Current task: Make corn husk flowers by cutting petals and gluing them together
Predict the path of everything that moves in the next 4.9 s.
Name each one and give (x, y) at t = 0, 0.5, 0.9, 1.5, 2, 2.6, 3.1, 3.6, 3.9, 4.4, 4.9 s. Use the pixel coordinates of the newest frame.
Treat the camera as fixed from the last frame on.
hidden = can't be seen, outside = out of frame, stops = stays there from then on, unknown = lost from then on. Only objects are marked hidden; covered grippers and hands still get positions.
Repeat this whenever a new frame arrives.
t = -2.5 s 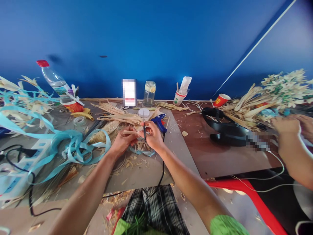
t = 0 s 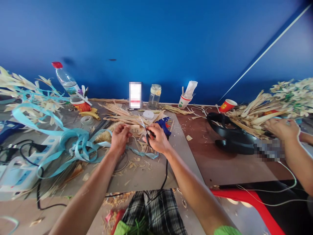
black-handled scissors: (147, 130) (143, 133) (142, 133) (142, 135) (142, 135) (146, 134) (146, 138) stops

